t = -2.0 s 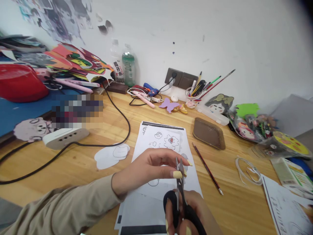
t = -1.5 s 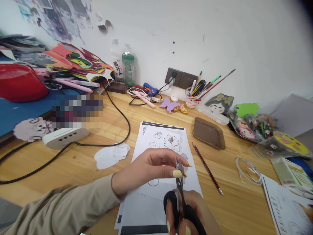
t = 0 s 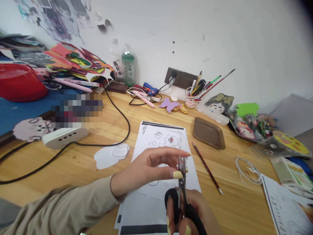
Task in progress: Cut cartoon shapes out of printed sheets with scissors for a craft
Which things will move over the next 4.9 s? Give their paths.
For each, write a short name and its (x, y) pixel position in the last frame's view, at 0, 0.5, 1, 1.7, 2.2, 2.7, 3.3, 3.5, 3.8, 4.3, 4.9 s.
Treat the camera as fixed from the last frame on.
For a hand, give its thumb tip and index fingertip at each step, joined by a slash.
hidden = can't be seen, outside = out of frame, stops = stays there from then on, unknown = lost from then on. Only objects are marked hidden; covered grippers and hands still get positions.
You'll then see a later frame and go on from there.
small white paper cutout: (180, 164) (178, 159) (178, 159) (177, 159) (177, 158) (180, 160) stops
left hand: (182, 175)/(190, 157) (172, 164)/(171, 174) (172, 162)/(172, 173) (172, 164)/(169, 172) (173, 161)/(172, 167) (179, 163)/(186, 160) (181, 162)/(185, 164) (181, 162)/(185, 164) (180, 161)/(184, 165) (181, 161)/(184, 167) (181, 160)/(186, 169)
right hand: (181, 230)/(172, 227) (167, 215)/(170, 216) (165, 213)/(169, 213) (165, 210)/(170, 212) (167, 209)/(170, 213) (179, 220)/(171, 225) (180, 220)/(170, 226) (179, 226)/(172, 231) (179, 224)/(169, 226) (179, 225)/(171, 230) (179, 226)/(171, 227)

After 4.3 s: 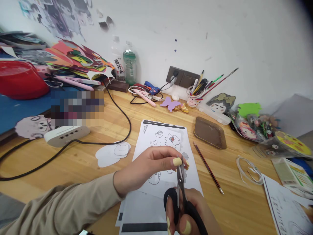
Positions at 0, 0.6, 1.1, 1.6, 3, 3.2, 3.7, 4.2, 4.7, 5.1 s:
black-handled scissors: (181, 189) (181, 189) (181, 189) hidden (179, 186) (179, 187) (178, 187) (178, 186) (184, 180) (191, 169)
small white paper cutout: (183, 160) (183, 161) (183, 162) (178, 156) (178, 157) (178, 158) (177, 157) (177, 157) (170, 157) (162, 155)
left hand: (183, 161)/(186, 166) (184, 160)/(188, 168) (183, 163)/(188, 168) (177, 151)/(180, 155) (174, 162)/(171, 170) (175, 162)/(171, 169) (175, 162)/(172, 169) (174, 161)/(171, 168) (168, 151)/(167, 160) (161, 149)/(159, 153)

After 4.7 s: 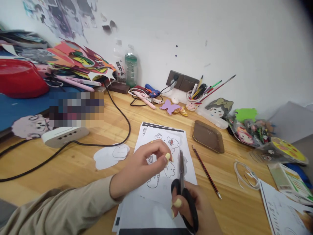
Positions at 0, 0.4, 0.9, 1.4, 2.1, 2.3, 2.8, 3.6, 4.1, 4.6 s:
black-handled scissors: (182, 185) (189, 173) (187, 178) (190, 174) (189, 175) (189, 175) (189, 173) (186, 177) (189, 175) (214, 174)
small white paper cutout: (169, 161) (161, 158) hidden hidden hidden hidden hidden hidden (165, 154) hidden
left hand: (168, 155)/(166, 163) (160, 153)/(158, 157) (163, 159)/(160, 163) (160, 167)/(158, 170) (157, 169)/(159, 165) (159, 167)/(161, 167) (158, 159)/(160, 158) (170, 176)/(178, 170) (165, 153)/(166, 156) (153, 176)/(156, 177)
right hand: (171, 195)/(174, 205) (191, 180)/(195, 176) (198, 188)/(192, 172) (195, 183)/(196, 170) (197, 185)/(195, 172) (198, 185)/(196, 171) (196, 183)/(196, 170) (194, 187)/(191, 172) (195, 184)/(195, 173) (202, 171)/(209, 182)

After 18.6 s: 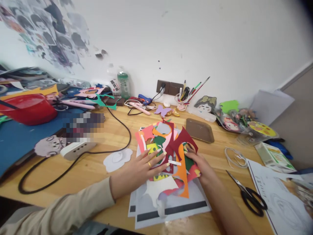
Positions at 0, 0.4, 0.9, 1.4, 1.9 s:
dark red paper piece: (185, 140) (185, 144) (185, 141) (215, 141) (176, 145)
left hand: (147, 169)/(169, 165) (148, 162)/(164, 154) (152, 135)/(150, 128) (148, 132)/(147, 133) (148, 131)/(149, 131)
right hand: (185, 152)/(183, 145) (193, 148)/(193, 143) (191, 141)/(193, 142) (211, 140)/(209, 143) (177, 148)/(180, 146)

